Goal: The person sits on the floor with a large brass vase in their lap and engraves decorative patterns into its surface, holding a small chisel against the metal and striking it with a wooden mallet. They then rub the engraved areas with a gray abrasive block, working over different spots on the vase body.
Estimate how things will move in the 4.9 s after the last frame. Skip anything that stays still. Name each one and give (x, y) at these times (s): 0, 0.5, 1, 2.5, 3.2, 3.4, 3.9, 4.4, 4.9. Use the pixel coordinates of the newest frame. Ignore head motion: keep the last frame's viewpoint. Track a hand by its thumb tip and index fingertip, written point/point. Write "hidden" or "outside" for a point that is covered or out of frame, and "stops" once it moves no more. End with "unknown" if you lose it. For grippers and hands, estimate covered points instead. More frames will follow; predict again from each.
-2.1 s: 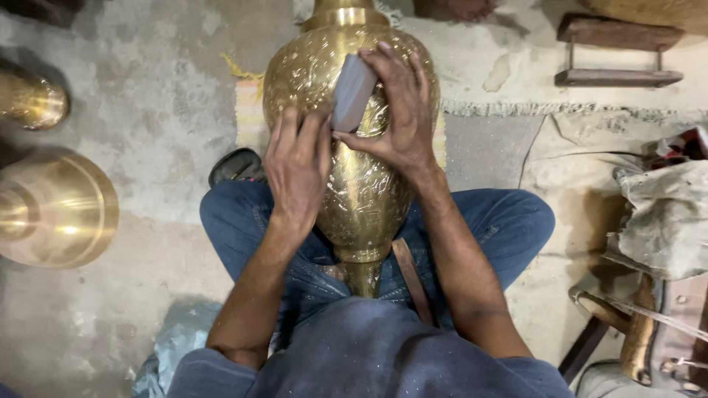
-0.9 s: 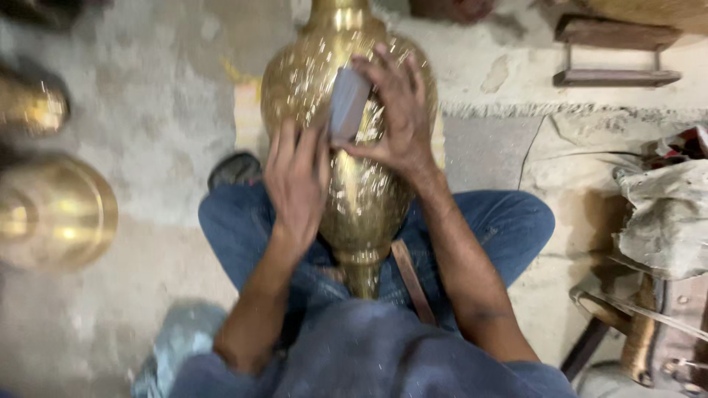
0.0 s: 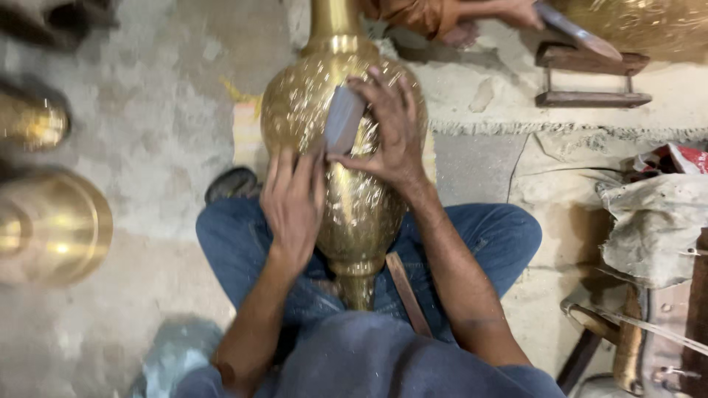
right hand: (316, 157)/(353, 67) (326, 155)/(357, 75) (326, 157)/(353, 75) stops

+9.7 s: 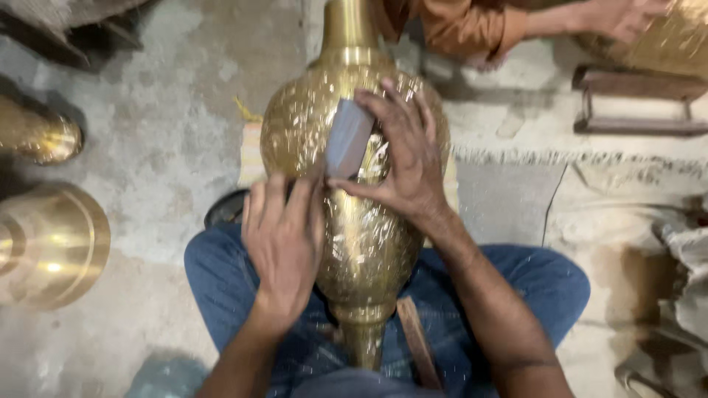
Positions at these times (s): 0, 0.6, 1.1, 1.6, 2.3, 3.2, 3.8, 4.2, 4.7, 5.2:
left hand: (316, 174)/(315, 148) (313, 180)/(311, 158) (319, 184)/(318, 162) (317, 179)/(319, 152) (315, 186)/(316, 162) (322, 180)/(320, 156) (326, 167)/(321, 145) (321, 182)/(319, 157) stops

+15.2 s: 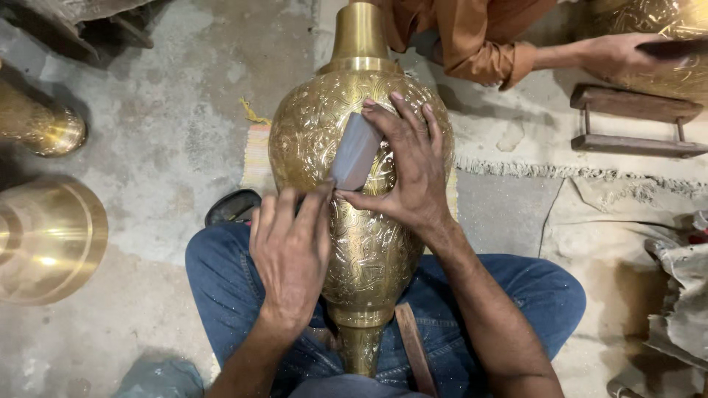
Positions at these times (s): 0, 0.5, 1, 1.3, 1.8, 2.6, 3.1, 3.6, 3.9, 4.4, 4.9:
left hand: (325, 188)/(327, 162) (324, 194)/(323, 174) (322, 191)/(323, 167) (320, 190)/(321, 168) (320, 189)/(320, 168) (322, 183)/(320, 162) (318, 181)/(321, 158) (319, 182)/(319, 166) (320, 174)/(318, 160) (323, 173)/(324, 154) (321, 180)/(323, 160)

